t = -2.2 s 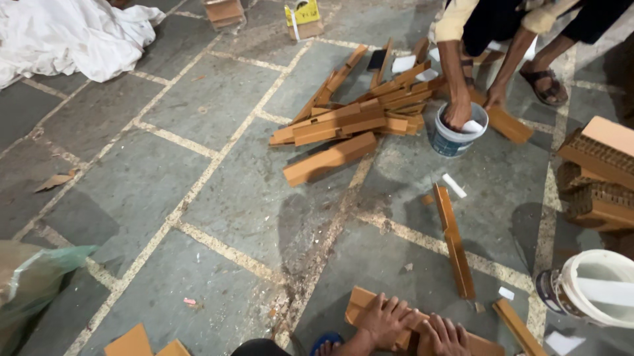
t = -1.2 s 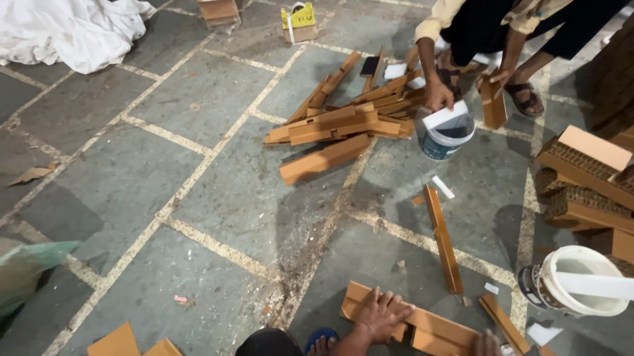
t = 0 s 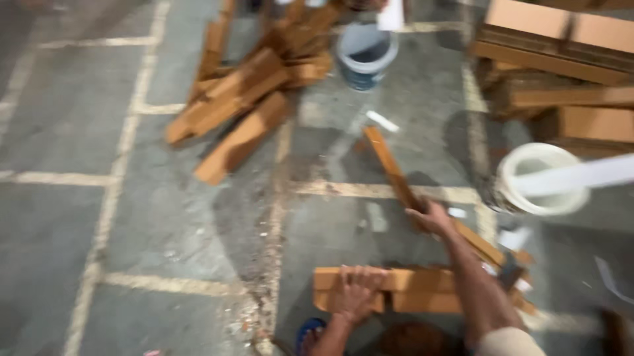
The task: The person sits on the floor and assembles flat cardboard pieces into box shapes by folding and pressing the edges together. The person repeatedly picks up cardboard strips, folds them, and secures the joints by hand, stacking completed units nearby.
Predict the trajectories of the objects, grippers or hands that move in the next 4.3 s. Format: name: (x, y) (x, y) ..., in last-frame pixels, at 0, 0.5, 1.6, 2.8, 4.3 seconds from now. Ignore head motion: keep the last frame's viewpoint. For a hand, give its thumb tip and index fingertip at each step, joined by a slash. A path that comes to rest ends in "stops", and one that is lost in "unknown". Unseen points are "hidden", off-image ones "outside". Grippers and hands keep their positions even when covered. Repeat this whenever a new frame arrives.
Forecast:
notched cardboard angle strip: (396, 178) (377, 189) (376, 293) (374, 314) outside
left hand: (373, 295)/(382, 271) (361, 278)/(369, 269) (407, 317)/(404, 279) (406, 317)/(399, 301) outside/(423, 321)
right hand: (406, 213)/(415, 203) (381, 224)/(399, 205) (408, 331)/(402, 287) (405, 333)/(409, 315) (417, 333)/(421, 282)

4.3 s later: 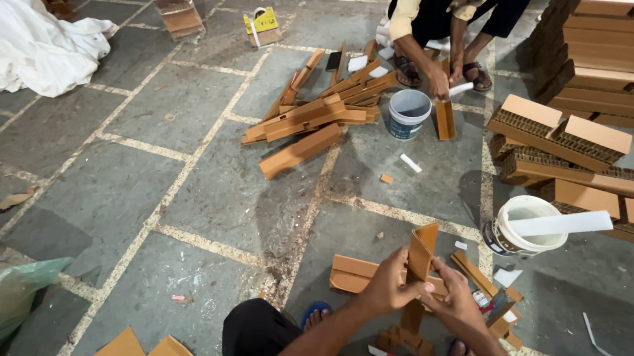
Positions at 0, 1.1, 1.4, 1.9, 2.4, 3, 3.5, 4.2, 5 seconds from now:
notched cardboard angle strip: (417, 277) (411, 271) (426, 285) (425, 267) (390, 247) (415, 229) (454, 294) (450, 297) (387, 314)
left hand: (428, 286)/(426, 255) (422, 264)/(423, 257) (423, 281)/(420, 243) (428, 296)/(428, 273) (410, 259)/(403, 256) (417, 272)/(415, 236) (430, 298)/(451, 312) (411, 290)/(448, 316) (313, 232)/(311, 228)
right hand: (417, 291)/(427, 256) (415, 296)/(416, 288) (429, 293)/(432, 285) (451, 290)/(469, 247) (409, 308)/(412, 298) (426, 301)/(431, 277) (468, 277)/(486, 260) (465, 279)/(486, 268) (409, 333)/(405, 309)

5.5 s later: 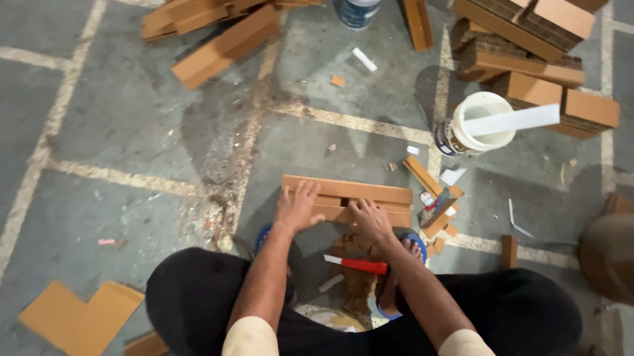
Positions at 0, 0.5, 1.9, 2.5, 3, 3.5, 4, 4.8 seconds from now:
left hand: (321, 216)/(314, 182) (319, 218)/(332, 178) (292, 194)/(270, 186) (288, 192)/(277, 184) (335, 211)/(324, 178) (332, 228)/(340, 190) (345, 228)/(340, 186) (345, 215)/(337, 187)
right hand: (352, 227)/(351, 203) (364, 212)/(359, 180) (397, 200)/(414, 192) (390, 200)/(405, 191) (365, 220)/(385, 190) (363, 229)/(363, 190) (358, 229)/(368, 189) (361, 230)/(376, 188)

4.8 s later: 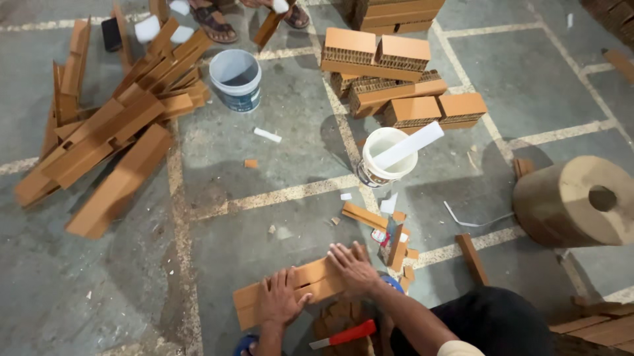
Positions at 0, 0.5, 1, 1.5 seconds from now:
left hand: (311, 295)/(291, 267) (311, 283)/(294, 275) (278, 286)/(262, 285) (238, 294)/(225, 292)

